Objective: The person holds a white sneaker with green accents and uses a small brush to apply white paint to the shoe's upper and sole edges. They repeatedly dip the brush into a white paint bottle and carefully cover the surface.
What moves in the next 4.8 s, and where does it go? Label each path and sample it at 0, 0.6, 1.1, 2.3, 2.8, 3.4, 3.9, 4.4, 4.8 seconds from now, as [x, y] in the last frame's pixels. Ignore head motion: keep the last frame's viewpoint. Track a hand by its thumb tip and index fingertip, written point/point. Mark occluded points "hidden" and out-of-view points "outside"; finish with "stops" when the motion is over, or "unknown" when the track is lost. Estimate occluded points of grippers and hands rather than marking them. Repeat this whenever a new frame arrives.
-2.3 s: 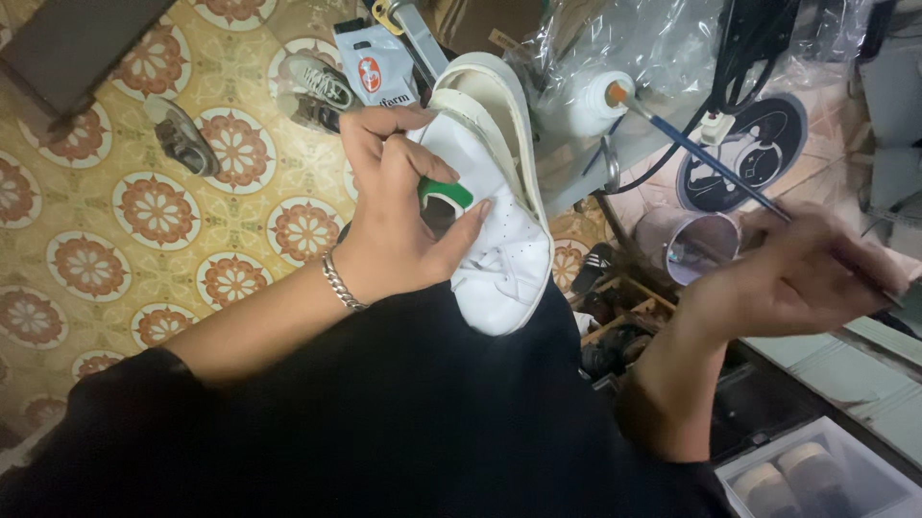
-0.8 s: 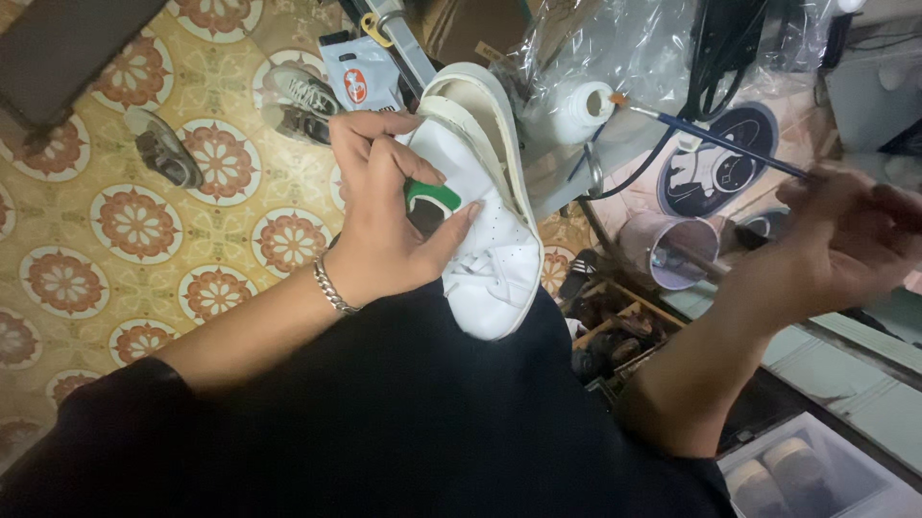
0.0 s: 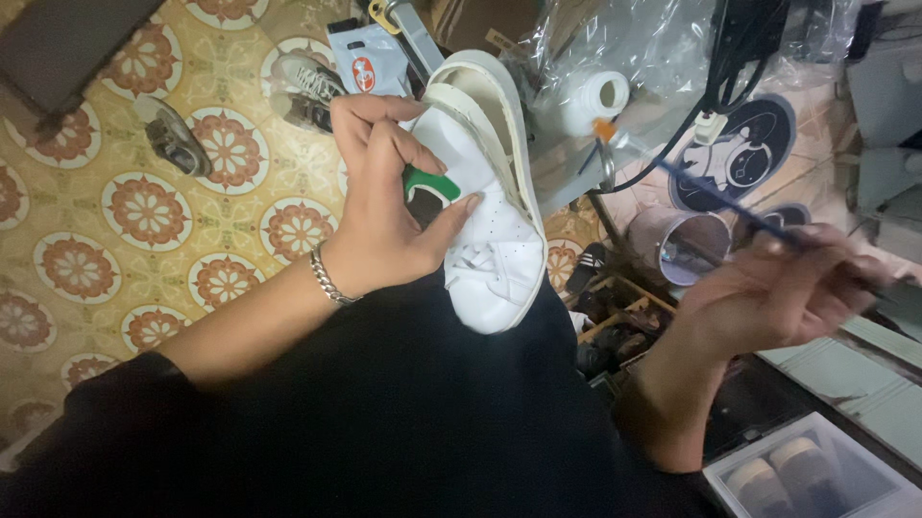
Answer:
blue-handled paintbrush: [735, 210] [645, 238] [658, 249] [638, 158] [648, 154] [658, 154] [667, 153] [669, 159] [736, 180]
left hand: [472, 189]/[424, 167] [475, 183]/[425, 160] [471, 184]/[424, 159] [475, 197]/[450, 167] [474, 193]/[448, 166] [474, 194]/[448, 167] [475, 194]/[449, 167] [475, 194]/[445, 168] [469, 192]/[439, 167]
right hand: [833, 250]/[846, 258] [733, 253]/[752, 276] [747, 257]/[762, 291] [736, 169]/[757, 196] [745, 156]/[768, 180] [766, 145]/[777, 178] [774, 156]/[788, 182] [764, 164]/[783, 190] [822, 199]/[844, 217]

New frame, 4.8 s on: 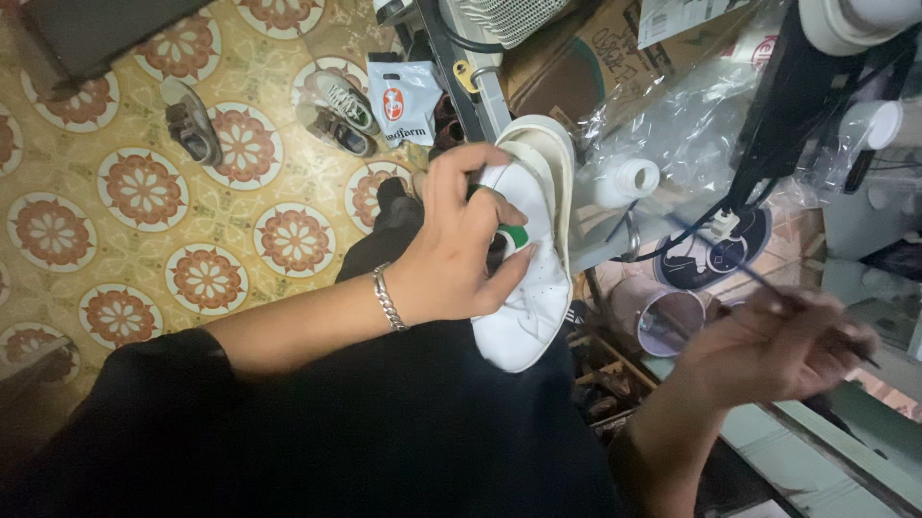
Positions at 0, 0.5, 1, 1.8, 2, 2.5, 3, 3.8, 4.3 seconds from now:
white sneaker with green heel tab: [524, 245] [540, 253] [553, 269] [564, 284] [566, 282] [565, 282] [562, 280] [572, 276] [574, 277]
blue-handled paintbrush: [749, 273] [744, 245] [670, 185] [730, 213] [769, 236] [784, 257] [804, 309] [693, 283] [679, 280]
left hand: [528, 242]/[508, 216] [543, 270]/[537, 263] [583, 351]/[574, 341] [566, 292]/[591, 267] [559, 286]/[588, 287] [533, 309]/[572, 313] [531, 303]/[571, 305] [532, 294]/[572, 296] [536, 298]/[574, 296]
right hand: [822, 304]/[840, 323] [777, 249]/[810, 275] [674, 171]/[674, 179] [802, 229]/[798, 229] [841, 257]/[883, 268] [861, 288]/[875, 307] [847, 365]/outside [766, 334]/[780, 358] [748, 330]/[752, 357]

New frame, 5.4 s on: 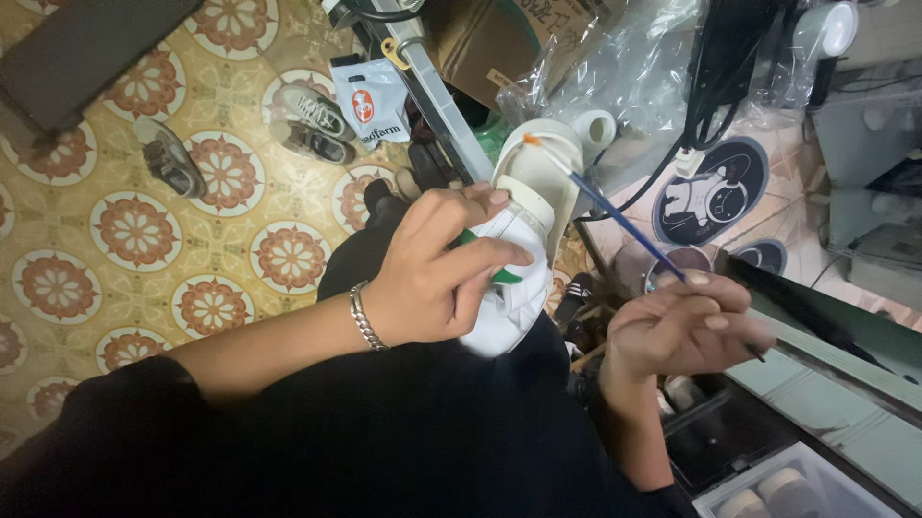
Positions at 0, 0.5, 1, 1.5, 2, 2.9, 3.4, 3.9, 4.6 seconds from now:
white sneaker with green heel tab: [516, 240] [515, 240] [503, 234] [491, 234] [519, 220] [442, 165] [449, 164] [452, 173] [439, 177]
blue-handled paintbrush: [641, 242] [658, 254] [700, 266] [723, 200] [714, 193] [696, 182] [759, 232] [714, 251] [648, 278]
left hand: [484, 260]/[523, 256] [483, 260]/[521, 254] [480, 234]/[482, 185] [442, 193]/[432, 153] [436, 212]/[401, 212] [492, 284]/[498, 296] [533, 297]/[519, 271] [501, 281]/[482, 259] [476, 289]/[479, 282]
right hand: [723, 300]/[727, 321] [729, 310]/[731, 340] [769, 322]/[755, 334] [777, 215]/[794, 220] [669, 127]/[647, 128] [754, 187]/[730, 186] [888, 307]/[868, 286] [672, 321]/[666, 288] [547, 249]/[541, 239]

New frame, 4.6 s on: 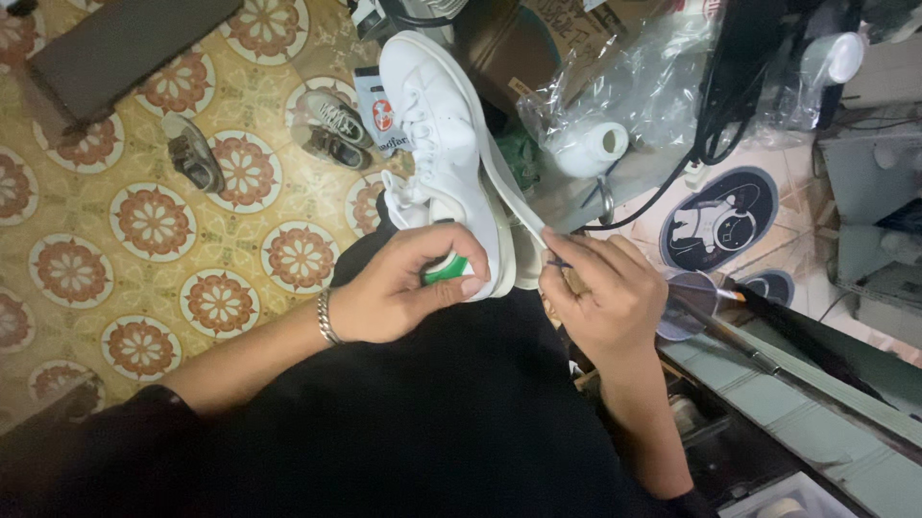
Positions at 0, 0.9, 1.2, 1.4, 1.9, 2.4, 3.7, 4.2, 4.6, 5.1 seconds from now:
white sneaker with green heel tab: [454, 173] [467, 193] [510, 163] [523, 151] [538, 131] [545, 128] [546, 144] stops
blue-handled paintbrush: [648, 282] [670, 313] [661, 293] [665, 283] [675, 272] [878, 344] [636, 148] [636, 148] [635, 146] [691, 172]
left hand: [482, 280]/[485, 273] [484, 321]/[459, 311] [513, 280]/[479, 271] [513, 252]/[477, 241] [553, 241]/[566, 200] [550, 249]/[546, 216] [560, 187]/[571, 197] [545, 187]/[578, 188] [547, 171]/[577, 187] [551, 170]/[559, 177]
right hand: [552, 250]/[547, 239] [556, 285]/[553, 277] [611, 255]/[603, 241] [618, 242]/[613, 229] [609, 233]/[612, 219] outside [623, 135]/[626, 127] [618, 140]/[624, 147] [619, 140]/[627, 131] [721, 170]/[710, 179]

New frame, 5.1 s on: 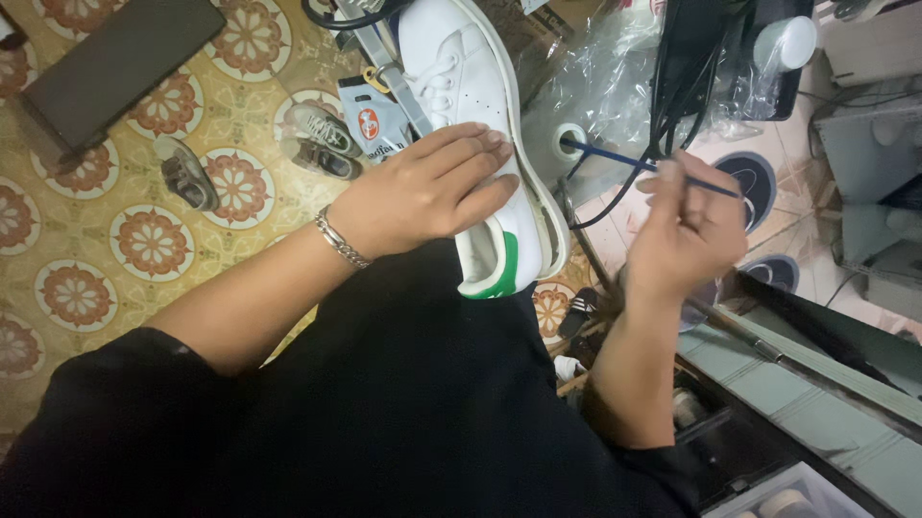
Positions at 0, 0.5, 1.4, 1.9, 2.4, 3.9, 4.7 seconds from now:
blue-handled paintbrush: [645, 167] [701, 201] [724, 237] [644, 280] [619, 282] [573, 260] [583, 271]
left hand: [497, 174]/[504, 181] [503, 169]/[499, 181] [505, 163]/[496, 179] [512, 156]/[489, 181] stops
right hand: [674, 163]/[664, 173] [796, 224]/[794, 227] [805, 279]/[808, 287] [714, 331]/[729, 371] [660, 339]/[682, 370] [584, 319]/[599, 344] [602, 336]/[617, 366]

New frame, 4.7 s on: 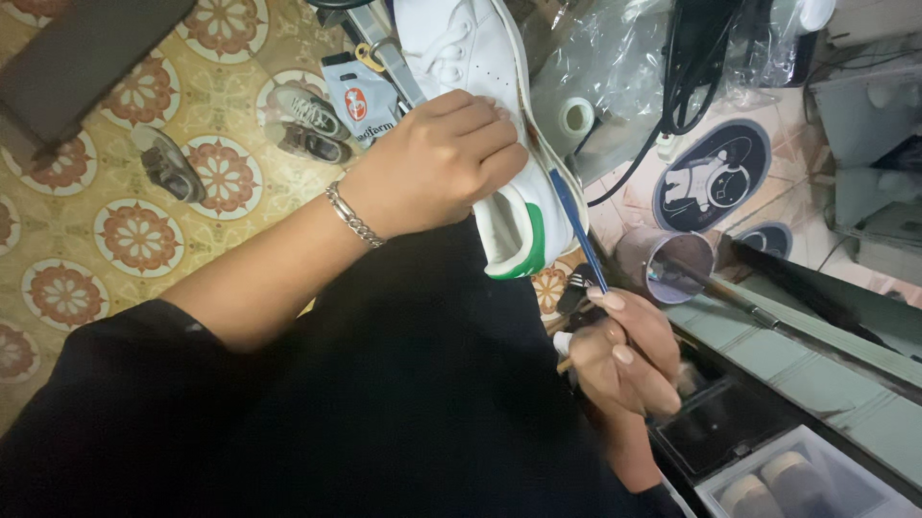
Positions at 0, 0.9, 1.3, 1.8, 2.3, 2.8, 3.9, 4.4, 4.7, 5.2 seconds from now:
blue-handled paintbrush: [591, 259] [564, 236] [579, 234] [569, 242] [554, 241] [554, 228] [533, 200] [604, 174] [592, 162] [648, 119]
left hand: [509, 137]/[493, 159] [504, 141]/[494, 161] [486, 148]/[495, 159] [510, 145]/[507, 159] [511, 161]/[503, 166] [513, 157]/[505, 165] [513, 160]/[509, 165] [507, 162]/[511, 163] stops
right hand: [613, 325]/[630, 356] [576, 295]/[584, 327] [593, 284]/[613, 314] [578, 314]/[583, 337] [563, 298]/[565, 322] [562, 280]/[566, 301] [595, 197]/[564, 157] [613, 165]/[605, 161] [615, 175]/[602, 168] [641, 162]/[630, 173]

